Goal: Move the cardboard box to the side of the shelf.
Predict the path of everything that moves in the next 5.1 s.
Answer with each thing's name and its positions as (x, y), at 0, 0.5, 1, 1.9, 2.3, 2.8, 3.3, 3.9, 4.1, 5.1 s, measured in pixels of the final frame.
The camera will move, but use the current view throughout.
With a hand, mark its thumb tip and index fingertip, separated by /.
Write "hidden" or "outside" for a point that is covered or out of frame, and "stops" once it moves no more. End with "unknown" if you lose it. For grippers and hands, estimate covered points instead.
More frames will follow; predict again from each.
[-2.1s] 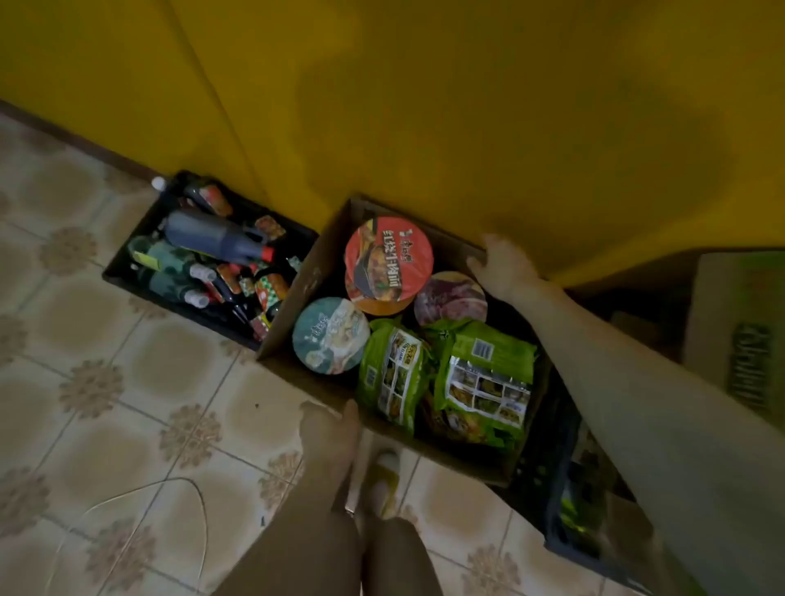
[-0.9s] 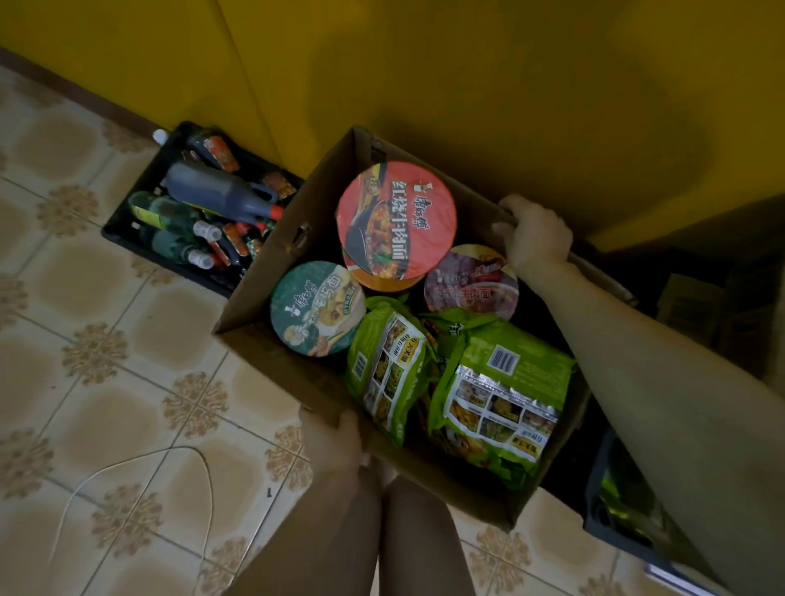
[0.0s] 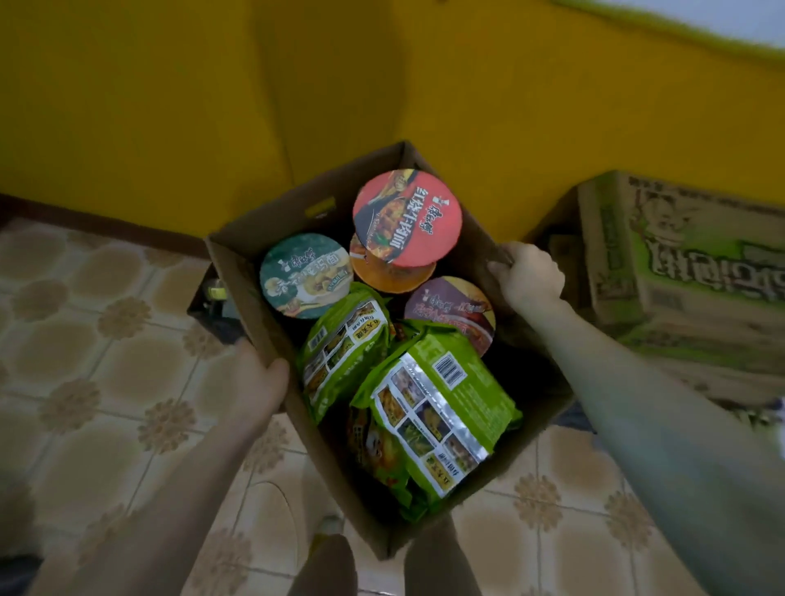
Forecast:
open cardboard box: (390, 342) (459, 496) outside outside outside outside outside outside outside outside
green instant noodle bag: (435, 412) outside outside outside outside outside outside outside outside outside
green instant noodle bag: (343, 350) (379, 441) outside outside outside outside outside outside outside outside
left hand: (277, 365)/(275, 353) (298, 399)/(297, 373) outside/(615, 586) outside outside outside outside outside outside outside
right hand: (494, 257)/(494, 249) (653, 465)/(658, 450) outside outside outside outside outside outside outside outside

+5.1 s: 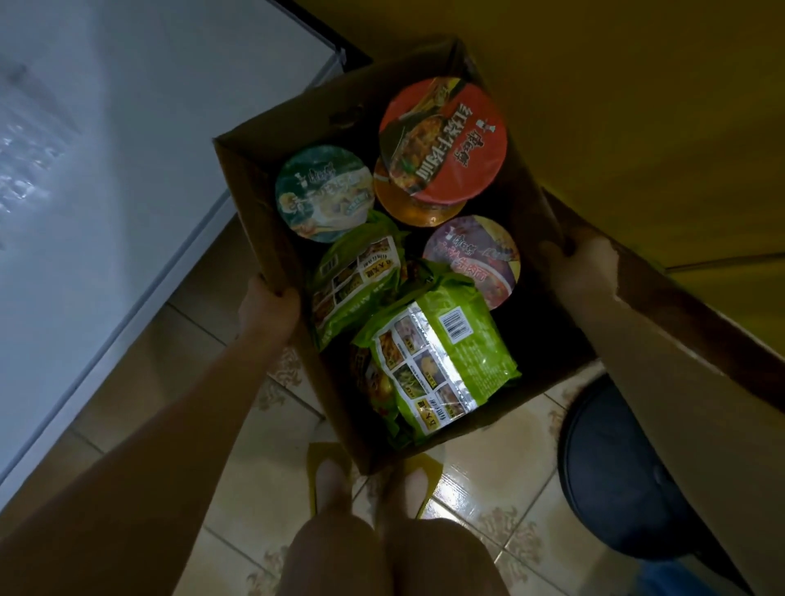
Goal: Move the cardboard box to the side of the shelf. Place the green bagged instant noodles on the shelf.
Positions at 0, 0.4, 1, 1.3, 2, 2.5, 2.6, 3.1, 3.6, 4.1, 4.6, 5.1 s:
open cardboard box: (411, 252) (401, 234) (419, 209) (415, 207) (401, 193) stops
green instant noodle bag: (435, 356) (461, 323) (505, 272) (500, 269) (493, 266) (491, 275) (487, 278) (512, 264) hidden hidden hidden hidden
green instant noodle bag: (356, 278) (363, 267) (389, 239) (389, 240) (399, 251) (388, 249) (384, 248) (376, 249) hidden hidden hidden hidden
left hand: (292, 287)/(278, 277) (303, 293)/(301, 286) (342, 273)/(335, 278) (348, 274)/(346, 282) (416, 240)/(438, 193) (395, 242)/(408, 217) (390, 241)/(395, 221) (334, 236)/(338, 208) unknown
right hand: (545, 245)/(557, 242) (536, 170)/(542, 169) (549, 113)/(549, 90) (564, 112)/(557, 99) (522, 229)/(522, 202) (512, 241)/(520, 224) (509, 250)/(522, 231) (542, 252)/(579, 210) unknown

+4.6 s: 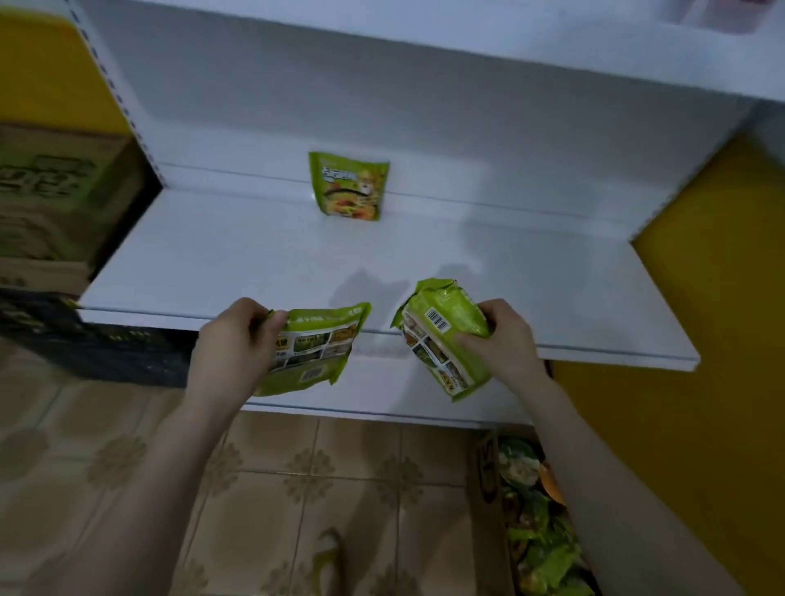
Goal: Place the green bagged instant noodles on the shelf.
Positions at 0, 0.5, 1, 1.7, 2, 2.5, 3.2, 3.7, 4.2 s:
green instant noodle bag: (444, 337) (355, 258) (325, 265) (328, 290) (334, 292) (355, 277) (419, 217) (416, 199) (416, 195)
green instant noodle bag: (309, 349) (223, 287) (227, 295) (248, 310) (251, 304) (274, 290) (346, 260) (350, 257) (352, 254)
left hand: (279, 306)/(265, 318) (188, 256)/(180, 277) (188, 278)/(190, 299) (212, 296)/(214, 312) (217, 288)/(217, 305) (234, 276)/(237, 292) (305, 243)/(307, 253) (311, 237)/(314, 249) (313, 233)/(316, 246)
right hand: (457, 334)/(469, 314) (361, 254)/(367, 240) (339, 271)/(333, 254) (340, 283)/(342, 281) (344, 273)/(364, 287) (370, 270)/(380, 273) (434, 216)/(440, 219) (430, 197)/(437, 199) (429, 194)/(439, 195)

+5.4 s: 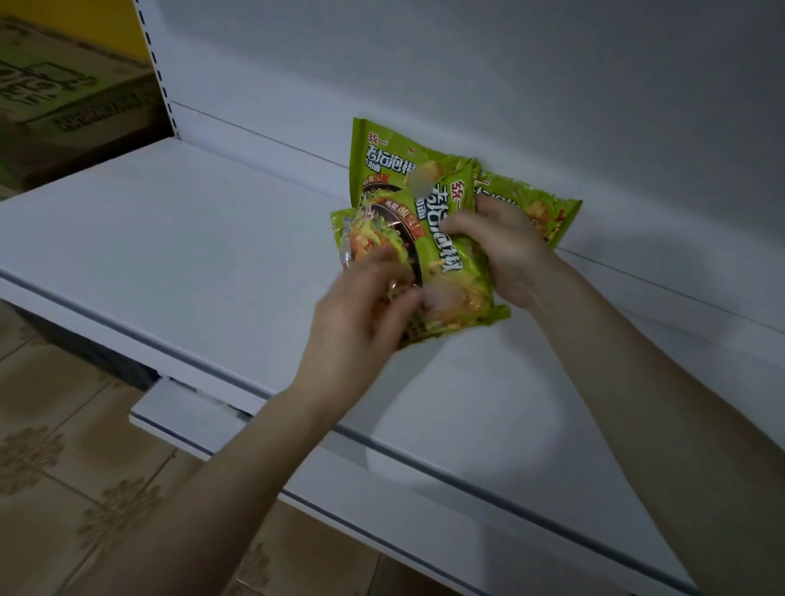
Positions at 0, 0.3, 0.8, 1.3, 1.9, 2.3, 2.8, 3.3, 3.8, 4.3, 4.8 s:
green instant noodle bag: (423, 256) (427, 311) (488, 290) (623, 290) (611, 266) stops
left hand: (421, 291)/(410, 275) (386, 288)/(365, 257) (444, 284)/(431, 286) (519, 375)/(489, 340) (517, 374)/(488, 348) (516, 374)/(486, 346) (518, 374)/(488, 349) (579, 435)/(553, 419) outside outside outside
right hand: (432, 230)/(434, 219) (429, 284)/(409, 253) (510, 307)/(512, 301) (643, 307)/(647, 313) (640, 277)/(632, 281) (636, 272)/(635, 280) (629, 283)/(637, 291) (639, 338)/(641, 330) outside outside outside

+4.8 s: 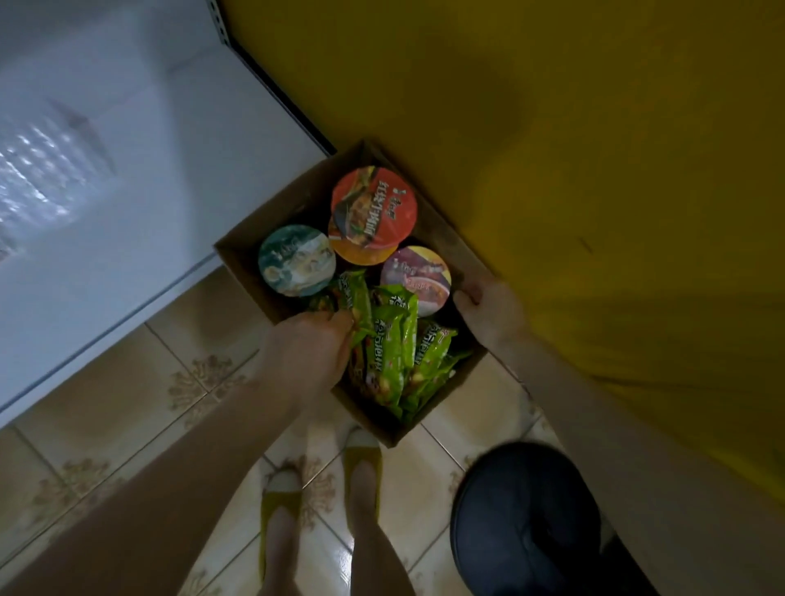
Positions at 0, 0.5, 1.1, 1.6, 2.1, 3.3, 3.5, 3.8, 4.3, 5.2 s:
green instant noodle bag: (390, 347) (390, 352) (378, 352) (372, 339) (381, 253) hidden hidden hidden hidden hidden
green instant noodle bag: (350, 305) (350, 304) (344, 310) (319, 284) (195, 140) hidden hidden hidden hidden hidden
left hand: (338, 352)/(334, 340) (367, 340)/(359, 312) (329, 305)/(332, 307) (299, 280)/(306, 278) (73, 99)/(151, 117) unknown
right hand: (456, 289)/(458, 284) (402, 332)/(406, 336) (389, 341)/(398, 353) (401, 339)/(406, 350) (429, 250)/(433, 242) unknown

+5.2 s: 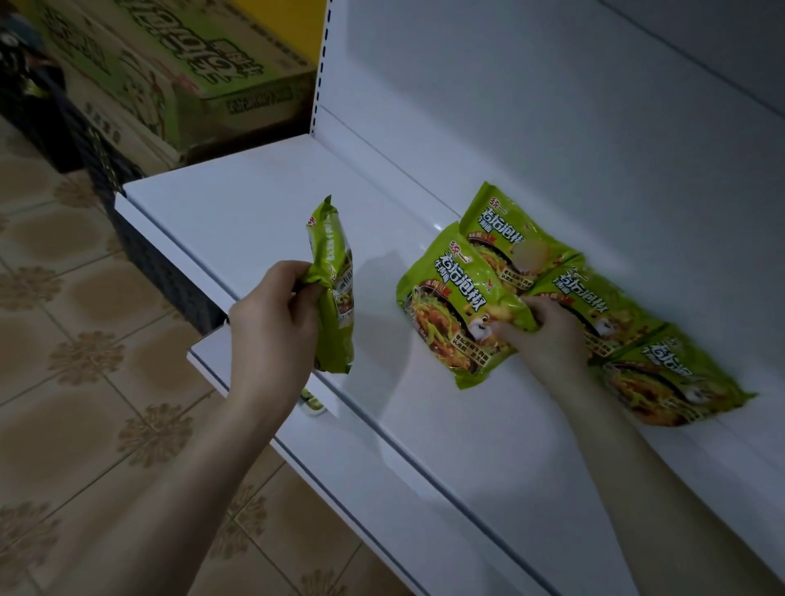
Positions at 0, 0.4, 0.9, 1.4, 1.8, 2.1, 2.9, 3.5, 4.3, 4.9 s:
green instant noodle bag: (460, 305) (494, 274) (499, 259) (502, 259) (497, 254) (495, 247) stops
green instant noodle bag: (331, 286) (363, 284) (392, 283) (396, 284) (398, 286) (410, 295) (453, 340) (480, 367) (577, 339) (579, 319)
left hand: (301, 278)/(315, 268) (341, 277)/(350, 264) (373, 286)/(385, 272) (379, 289)/(390, 274) (380, 288)/(391, 274) (386, 292)/(398, 281) (480, 400)/(476, 391) (440, 327)/(447, 311) (502, 408)/(486, 368) (494, 424)/(478, 406)
right hand: (488, 323)/(500, 309) (515, 286)/(526, 280) (530, 266)/(560, 259) (528, 275)/(541, 289) (523, 277)/(522, 285) (550, 278)/(553, 280) (478, 312)/(478, 283) (512, 317)/(512, 302) (607, 368)/(605, 361) (599, 340)/(606, 342)

